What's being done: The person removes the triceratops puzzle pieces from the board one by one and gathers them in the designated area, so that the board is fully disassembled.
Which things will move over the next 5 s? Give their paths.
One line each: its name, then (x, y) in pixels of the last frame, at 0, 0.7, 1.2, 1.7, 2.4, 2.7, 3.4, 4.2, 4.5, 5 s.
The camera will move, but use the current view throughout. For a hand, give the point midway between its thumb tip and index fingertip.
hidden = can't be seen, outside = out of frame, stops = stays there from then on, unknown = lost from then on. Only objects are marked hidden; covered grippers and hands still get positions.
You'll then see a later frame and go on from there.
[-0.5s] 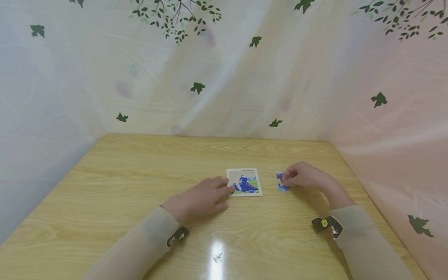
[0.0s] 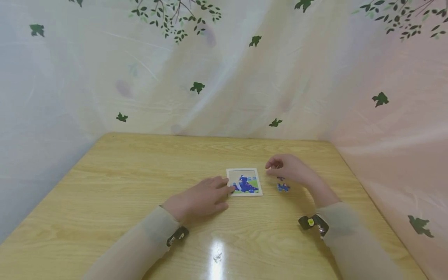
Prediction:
dark blue puzzle piece with white horn: (244, 181) (244, 181) (244, 181) (244, 182) (244, 181) (244, 180) (244, 179) (260, 169) (275, 169) (290, 175)
right hand: (267, 171) (245, 174) (244, 178) (244, 179) (245, 178) (246, 178) (245, 176) (262, 165) (276, 165) (290, 170)

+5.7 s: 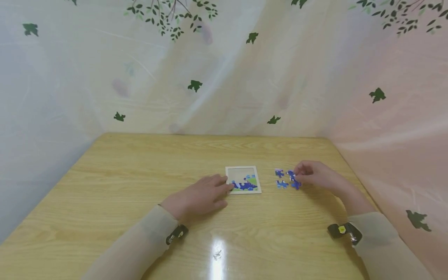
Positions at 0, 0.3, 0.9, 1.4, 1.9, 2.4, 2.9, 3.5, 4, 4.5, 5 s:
right hand: (295, 177) (296, 179) (297, 180) (297, 182) (295, 178) (273, 169) (254, 170) (250, 178) stops

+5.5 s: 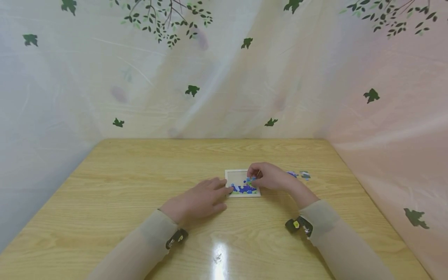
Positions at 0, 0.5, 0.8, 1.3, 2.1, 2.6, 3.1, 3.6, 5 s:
green and sky blue puzzle piece: (251, 180) (250, 181) (251, 181) (251, 180) (263, 172) (288, 172) (305, 178) (309, 185) (309, 187)
right hand: (251, 182) (251, 182) (252, 181) (252, 180) (265, 171) (290, 171) (307, 178) (312, 183) (311, 181)

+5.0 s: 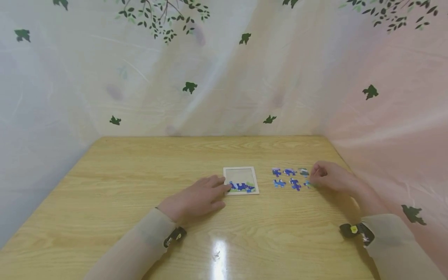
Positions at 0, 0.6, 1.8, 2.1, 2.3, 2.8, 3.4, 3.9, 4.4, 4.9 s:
blue and green corner puzzle piece: (251, 187) (251, 187) (249, 187) (249, 187) (250, 187) (251, 187) (254, 186) (272, 182) (293, 185) (310, 192)
right hand: (310, 178) (283, 169) (249, 187) (249, 187) (249, 187) (251, 185) (255, 180) (272, 177) (293, 179) (309, 186)

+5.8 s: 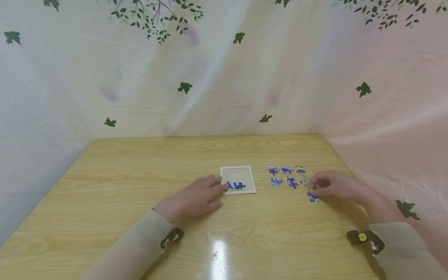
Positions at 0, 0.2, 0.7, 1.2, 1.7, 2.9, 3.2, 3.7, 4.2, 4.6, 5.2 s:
dark blue edge puzzle piece: (239, 187) (239, 187) (239, 187) (239, 187) (239, 187) (238, 187) (238, 186) (238, 186) (239, 182) (258, 178) (285, 184)
right hand: (311, 192) (310, 193) (311, 192) (303, 180) (259, 176) (241, 187) (241, 188) (242, 186) (245, 181) (263, 176) (289, 182)

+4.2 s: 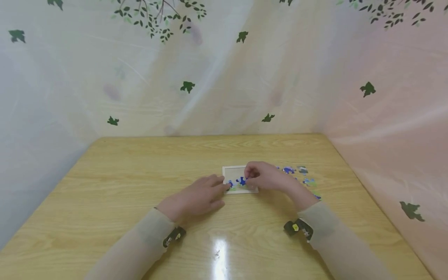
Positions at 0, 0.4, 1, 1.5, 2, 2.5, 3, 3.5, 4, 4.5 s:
dark blue edge puzzle piece: (242, 182) (260, 178) (287, 184) (297, 195) (297, 196) (297, 196) (297, 197) (299, 198) (299, 198) hidden
right hand: (247, 181) (265, 176) (291, 182) (299, 191) (300, 194) (300, 194) (300, 195) (290, 189) (269, 182) (248, 179)

